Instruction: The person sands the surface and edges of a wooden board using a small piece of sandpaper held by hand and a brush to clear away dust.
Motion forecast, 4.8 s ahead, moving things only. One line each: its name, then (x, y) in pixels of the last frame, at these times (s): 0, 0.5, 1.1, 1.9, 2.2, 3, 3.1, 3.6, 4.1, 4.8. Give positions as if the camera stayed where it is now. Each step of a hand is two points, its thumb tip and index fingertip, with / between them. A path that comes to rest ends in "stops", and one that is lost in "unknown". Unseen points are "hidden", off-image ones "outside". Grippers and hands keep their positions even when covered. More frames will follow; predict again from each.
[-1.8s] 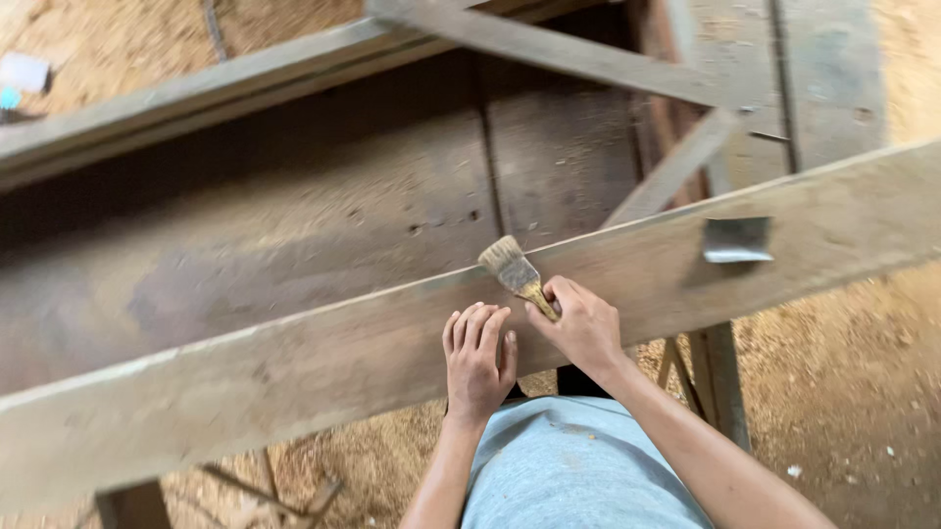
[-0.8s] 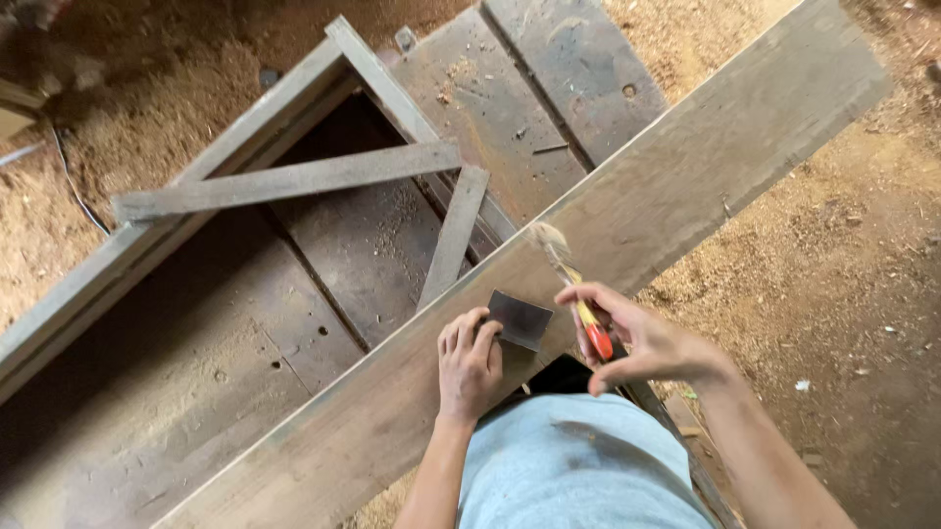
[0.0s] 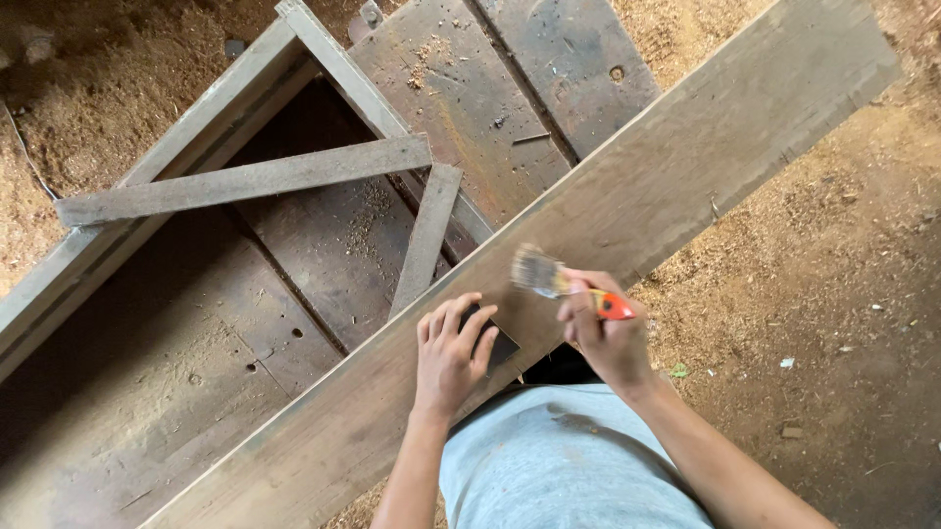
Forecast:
paintbrush with orange-tipped handle: (570, 285) (569, 275) (636, 271) (626, 238) (680, 248) (718, 284) (661, 285) (726, 224) (696, 264) (747, 272)
small dark piece of sandpaper: (490, 338) (485, 363) (467, 375) stops
left hand: (495, 333)/(491, 310) (497, 345)/(488, 332) (544, 280)/(538, 266) (561, 268)/(555, 253) (554, 270)/(552, 257) (561, 267)/(560, 253) (560, 266)/(559, 251) (573, 263)/(573, 250) (572, 263)/(575, 248) (600, 262)/(604, 243)
right hand: (553, 285)/(543, 273) (588, 285)/(573, 274) (642, 277)/(632, 268) (657, 247)/(642, 238) (685, 263)/(668, 260) (701, 280)/(695, 279) (684, 298)/(672, 289) (731, 216)/(717, 220) (691, 257)/(677, 263) (725, 272)/(719, 274)

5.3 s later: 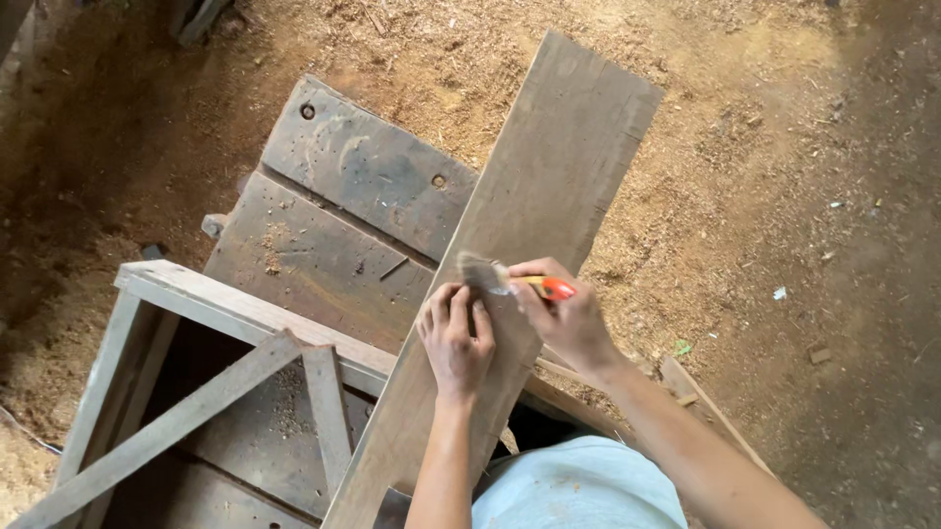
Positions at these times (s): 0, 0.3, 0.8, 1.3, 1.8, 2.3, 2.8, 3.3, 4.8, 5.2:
paintbrush with orange-tipped handle: (516, 281) (567, 244) (612, 208) (692, 199) (684, 170) (700, 126) (670, 107) (703, 111) (644, 72) (704, 61)
left hand: (476, 305)/(468, 289) (475, 295)/(471, 284) (476, 286)/(472, 275) (492, 286)/(488, 273) (511, 266)/(508, 254) (513, 254)/(509, 243) (514, 254)/(509, 242) (549, 219)/(545, 201) (573, 151)/(568, 132) (593, 141)/(591, 123)
right hand: (536, 287)/(535, 276) (550, 237)/(549, 242) (601, 199)/(598, 205) (682, 186)/(674, 193) (659, 159)/(650, 162) (691, 103)/(680, 112) (670, 90)/(658, 103) (699, 93)/(684, 106) (660, 65)/(647, 70) (701, 47)/(687, 63)

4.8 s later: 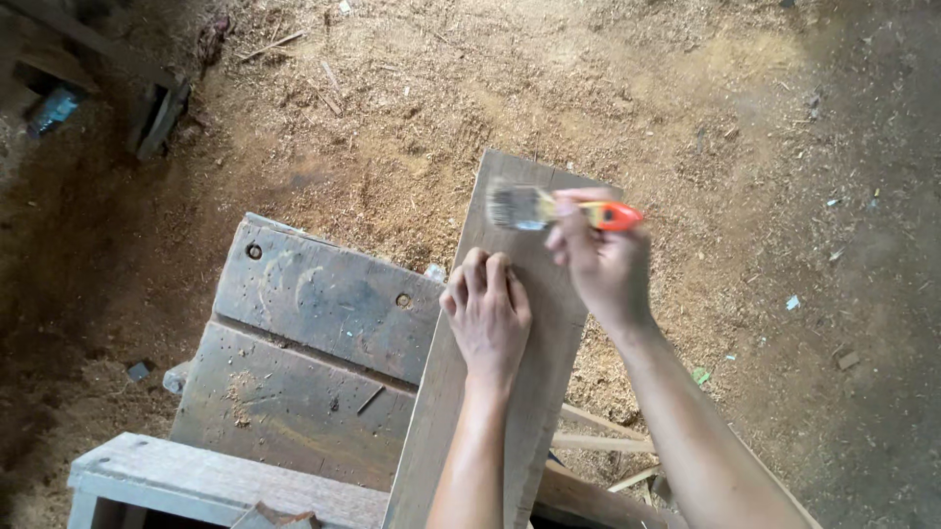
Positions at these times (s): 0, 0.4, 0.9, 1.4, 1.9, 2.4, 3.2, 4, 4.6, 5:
paintbrush with orange-tipped handle: (563, 210) (630, 182) (658, 181) (671, 187) (696, 208) (666, 229) (495, 289) (473, 315) (638, 184) (636, 156)
left hand: (511, 277)/(502, 258) (530, 264)/(524, 247) (533, 261)/(527, 251) (534, 255)/(529, 245) (551, 264)/(547, 241) (538, 296)/(540, 274) (517, 348)/(508, 329) (528, 384)/(518, 361) (531, 316)/(524, 299) (528, 313)/(521, 295)
right hand: (577, 206)/(567, 203) (622, 171)/(613, 182) (655, 161)/(639, 171) (674, 178)/(661, 186) (704, 194)/(691, 206) (668, 219)/(657, 224) (497, 272)/(496, 275) (483, 300)/(487, 307) (620, 171)/(616, 177) (620, 135)/(608, 149)

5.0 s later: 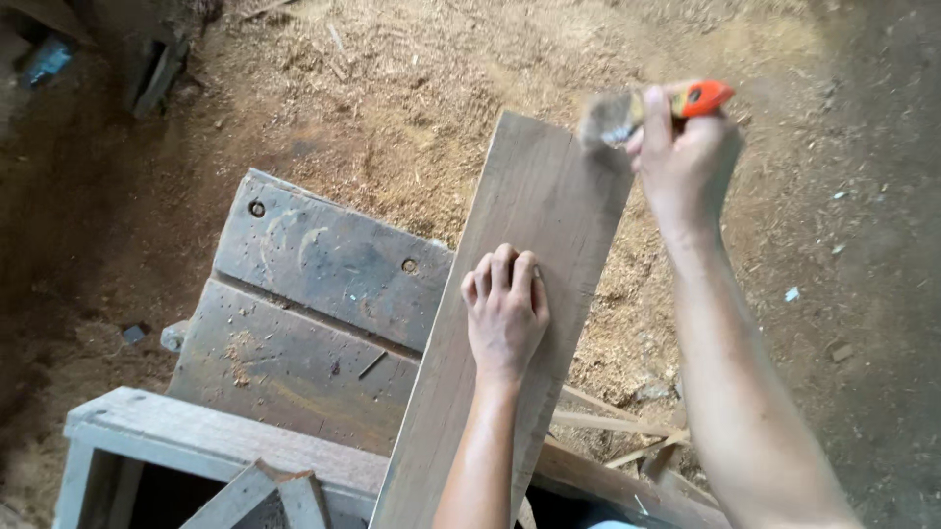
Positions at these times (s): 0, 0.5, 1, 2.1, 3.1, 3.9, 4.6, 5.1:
paintbrush with orange-tipped handle: (654, 110) (706, 138) (643, 201) (678, 296) (624, 377) (548, 453) (521, 512) (471, 523)
left hand: (535, 275)/(528, 256) (534, 270)/(530, 256) (527, 287)/(528, 273) (510, 406)/(508, 385) (480, 472)/(473, 455) (456, 504)/(443, 484) outside/(433, 522) outside
right hand: (640, 87)/(625, 103) (697, 117)/(680, 130) (667, 185)/(653, 194) (658, 299)/(648, 304) (605, 390)/(602, 378) (543, 461)/(539, 442) outside/(515, 506) outside/(476, 507)

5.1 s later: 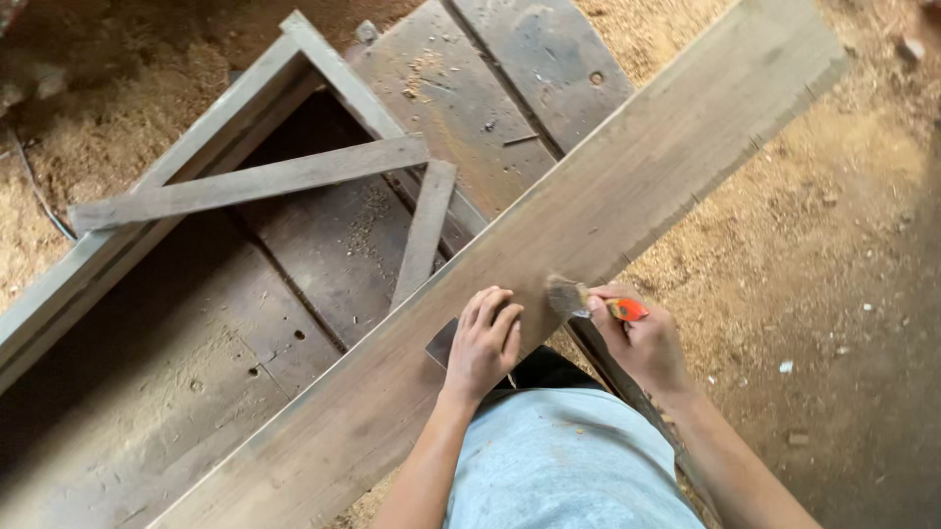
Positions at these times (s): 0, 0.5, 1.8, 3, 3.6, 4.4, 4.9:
paintbrush with orange-tipped handle: (595, 303) (592, 285) (532, 318) (497, 293) (497, 296) (494, 327) (503, 300)
small dark piece of sandpaper: (450, 345) (444, 345) (549, 376) (543, 242) (532, 236) (561, 238) (575, 240)
left hand: (518, 326)/(518, 309) (512, 333)/(491, 333) (558, 308)/(540, 300) (511, 288)/(500, 299) (515, 290)/(496, 271) (513, 330)/(494, 324) (520, 291)/(504, 272)
right hand: (604, 303)/(601, 297) (594, 296)/(594, 293) (554, 362)/(568, 320) (554, 274)/(535, 239) (538, 255)/(515, 223) (554, 266)/(550, 238) (561, 276)/(557, 246)

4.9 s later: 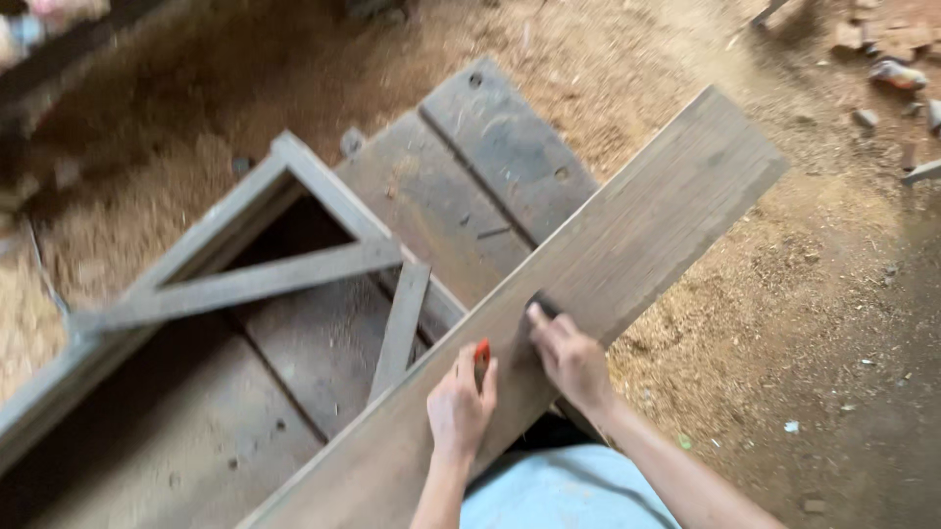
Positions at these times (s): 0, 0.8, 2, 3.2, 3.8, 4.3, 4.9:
paintbrush with orange-tipped handle: (479, 370) (480, 383) (494, 359) (498, 331) (512, 330) (501, 329) (486, 358)
small dark piece of sandpaper: (543, 310) (513, 317) (556, 343) (599, 297) (616, 298) (564, 342) (547, 286)
left hand: (495, 360)/(480, 342) (480, 332)/(464, 309) (499, 319)/(480, 300) (512, 313)/(507, 298) (530, 311)/(523, 294) (514, 311)/(510, 291) (523, 311)/(518, 293)
right hand: (535, 344)/(528, 315) (523, 326)/(501, 294) (561, 347)/(544, 314) (581, 336)/(578, 308) (596, 345)/(587, 313) (577, 346)/(564, 316) (564, 294)/(552, 272)

